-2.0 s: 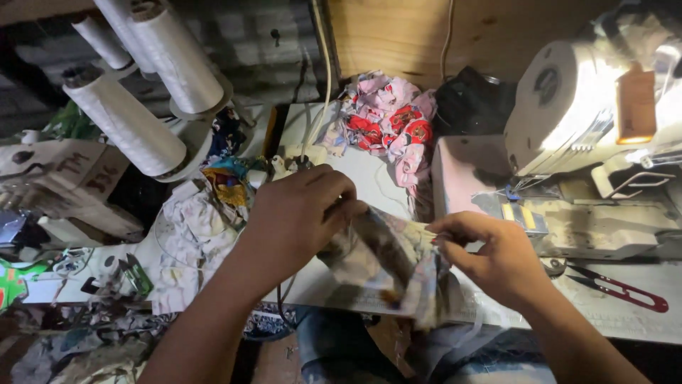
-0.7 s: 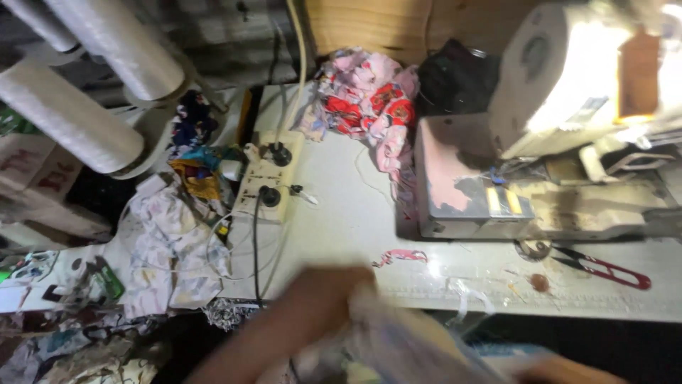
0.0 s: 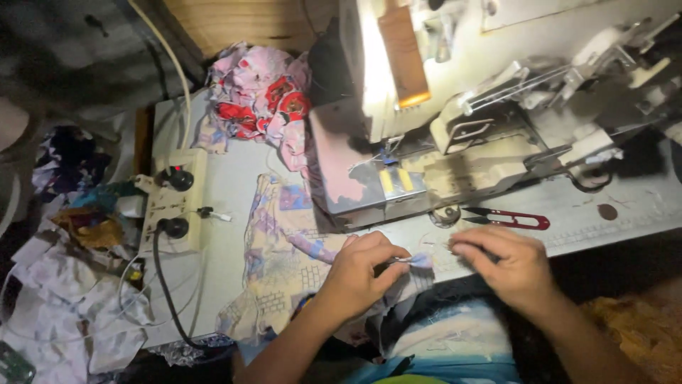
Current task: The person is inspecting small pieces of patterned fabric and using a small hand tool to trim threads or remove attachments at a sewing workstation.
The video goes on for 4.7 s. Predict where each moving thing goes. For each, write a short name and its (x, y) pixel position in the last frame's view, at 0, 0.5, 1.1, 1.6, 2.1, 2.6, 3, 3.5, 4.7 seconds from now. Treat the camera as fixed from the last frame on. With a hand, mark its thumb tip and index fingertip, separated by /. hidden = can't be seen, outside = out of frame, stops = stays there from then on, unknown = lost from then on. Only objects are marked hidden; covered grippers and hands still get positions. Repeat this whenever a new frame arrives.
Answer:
cream patterned garment with yellow and blue print: (298, 261) (307, 260) (306, 270) (297, 279) (303, 277) (303, 277) (299, 276) (298, 277) (332, 232)
red thread snips: (508, 219) (465, 250) (450, 244) (495, 220) stops
left hand: (409, 271)/(406, 260) (415, 256)/(415, 253) (415, 267)/(420, 262) (408, 307)/(409, 299) (348, 327)/(357, 337) (359, 360)/(360, 345) (359, 360)/(357, 337) (363, 372)/(359, 348) (351, 147)/(338, 157)
right hand: (457, 251)/(454, 238) (459, 261)/(468, 238) (455, 250)/(454, 239) (420, 313)/(422, 317) (410, 326)/(413, 340) (409, 351)/(399, 341) (392, 370)/(380, 342) (399, 365)/(384, 341) (383, 208)/(377, 233)

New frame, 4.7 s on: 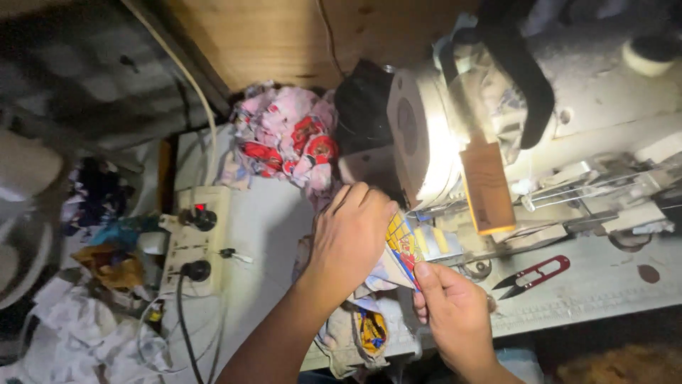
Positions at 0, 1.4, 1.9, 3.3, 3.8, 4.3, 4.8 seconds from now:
cream patterned garment with yellow and blue print: (368, 293) (371, 279) (364, 272) (363, 333) (370, 328) (378, 301) (362, 277)
left hand: (391, 208)/(377, 217) (403, 196)/(403, 168) (380, 199)/(375, 183) (419, 256)/(408, 257) (432, 276)/(439, 269) (411, 268)/(395, 251) (380, 219)/(376, 207)
right hand: (419, 267)/(413, 293) (426, 269)/(426, 257) (426, 275)/(426, 247) (409, 287)/(408, 295) (428, 306)/(433, 344) (422, 316)/(414, 311) (417, 296)/(410, 291)

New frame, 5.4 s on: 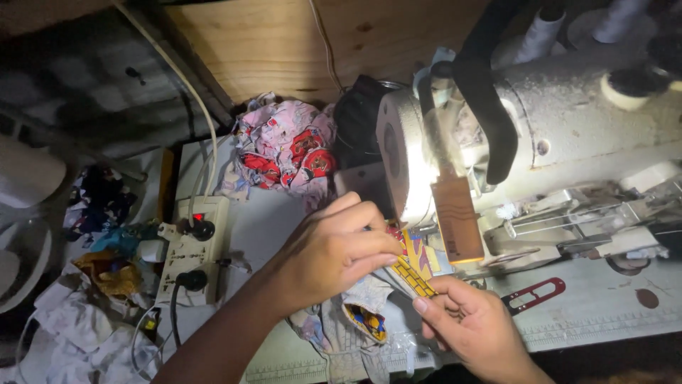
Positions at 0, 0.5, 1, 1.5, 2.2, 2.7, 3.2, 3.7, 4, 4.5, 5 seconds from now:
cream patterned garment with yellow and blue print: (362, 309) (377, 327) (370, 338) (371, 331) (368, 325) (369, 326) (351, 308) (375, 301) (358, 297) (358, 317) (361, 319)
red thread snips: (527, 298) (527, 298) (527, 298) (527, 298) (527, 298) (527, 298) (527, 298) (527, 298) (522, 305) (412, 264) (407, 280)
left hand: (398, 255)/(399, 251) (409, 300)/(396, 283) (407, 282)/(395, 287) (404, 266)/(392, 275) (426, 281)/(406, 288) (426, 283)/(403, 270) (407, 224)/(399, 223) (381, 184)/(376, 179) (336, 219)/(336, 207) (356, 248)/(346, 266) (354, 269)/(351, 283)
right hand: (418, 306)/(414, 303) (421, 343)/(425, 342) (417, 322)/(414, 305) (419, 316)/(418, 301) (428, 292)/(422, 282) (434, 297)/(430, 261) unknown

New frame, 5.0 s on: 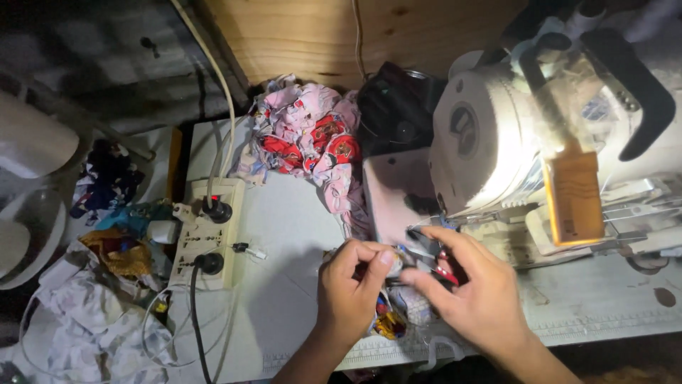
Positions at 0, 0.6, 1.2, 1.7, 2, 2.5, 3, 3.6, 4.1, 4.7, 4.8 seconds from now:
cream patterned garment with yellow and blue print: (392, 304) (378, 310) (392, 305) (375, 293) (377, 295) (377, 297) (372, 305) (327, 310) (346, 296) (340, 305) (344, 308)
red thread snips: (440, 267) (440, 299) (467, 321) (425, 322) (435, 333) (427, 329) (557, 303) (574, 321) (549, 303) (517, 354) (468, 380)
left hand: (386, 254)/(381, 267) (417, 303)/(408, 294) (390, 308)/(378, 309) (417, 332)/(404, 332) (416, 343)/(407, 337) (423, 351)/(413, 345) (311, 276)/(343, 265) (225, 220)/(219, 198) (408, 383)/(393, 381) outside outside/(411, 380)
right hand: (409, 268)/(419, 239) (401, 306)/(408, 289) (444, 326)/(442, 282) (425, 326)/(428, 305) (429, 332)/(439, 314) (432, 333)/(434, 317) (532, 311)/(535, 292) (391, 345)/(403, 342) (566, 315)/(556, 293) (506, 362)/(515, 325) outside/(488, 362)

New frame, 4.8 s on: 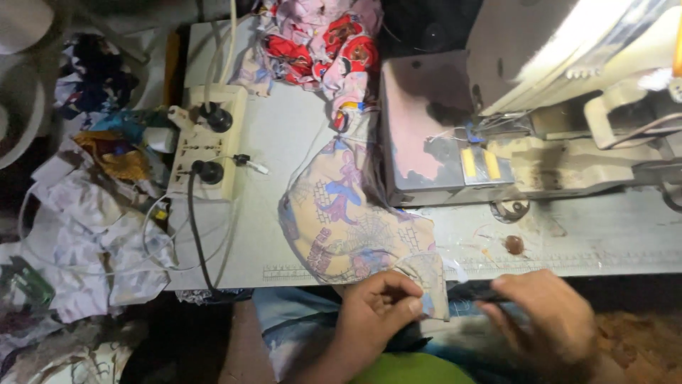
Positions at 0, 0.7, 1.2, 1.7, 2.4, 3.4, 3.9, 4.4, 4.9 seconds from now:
cream patterned garment with yellow and blue print: (352, 224) (352, 221) (354, 221) (354, 221) (374, 213) (341, 230) (331, 234) (333, 225) (335, 227)
red thread snips: (480, 291) (460, 303) (473, 299) (458, 310) (566, 223) stops
left hand: (420, 305)/(415, 296) (423, 310)/(429, 266) (422, 302)/(414, 279) (436, 324)/(435, 273) (411, 302)/(395, 248) (393, 273)/(398, 281) (383, 293)/(384, 289) (386, 291)/(393, 268) (391, 297)/(396, 276)
right hand: (481, 308)/(500, 280) (451, 310)/(463, 294) (467, 306)/(482, 291) (456, 315)/(459, 300) (525, 295)/(495, 275) (458, 274)/(445, 286) (446, 299)/(436, 292) (428, 306)/(430, 278) (436, 300)/(428, 278)

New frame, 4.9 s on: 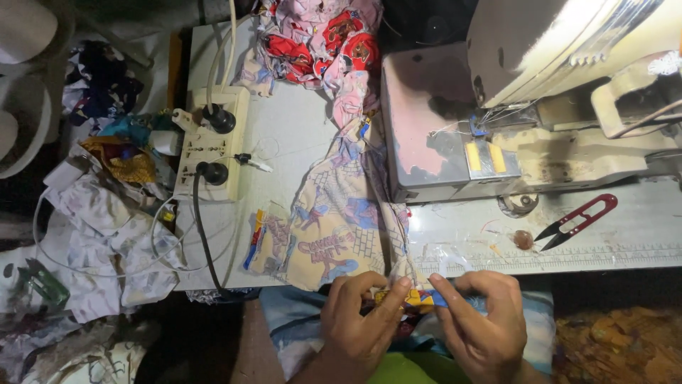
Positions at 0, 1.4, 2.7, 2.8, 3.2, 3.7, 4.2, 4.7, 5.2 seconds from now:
cream patterned garment with yellow and blue print: (341, 226) (407, 185) (401, 185) (399, 184) (394, 182) (396, 182) (395, 227) (402, 225) (405, 211)
left hand: (399, 297)/(403, 275) (460, 83)/(467, 82) (439, 88)/(455, 62) (439, 90)/(450, 64) (454, 118)/(454, 115) (460, 108)/(452, 99) (501, 146)/(485, 152) (505, 182)/(509, 174) (476, 175)/(455, 161)
right hand: (444, 299)/(436, 277) (486, 191)/(470, 221) (479, 186)/(482, 157) (477, 189)/(479, 156) (499, 178)/(473, 153) (502, 174)/(484, 172) (462, 194)/(463, 205) (480, 216)/(475, 256) (464, 228)/(453, 228)

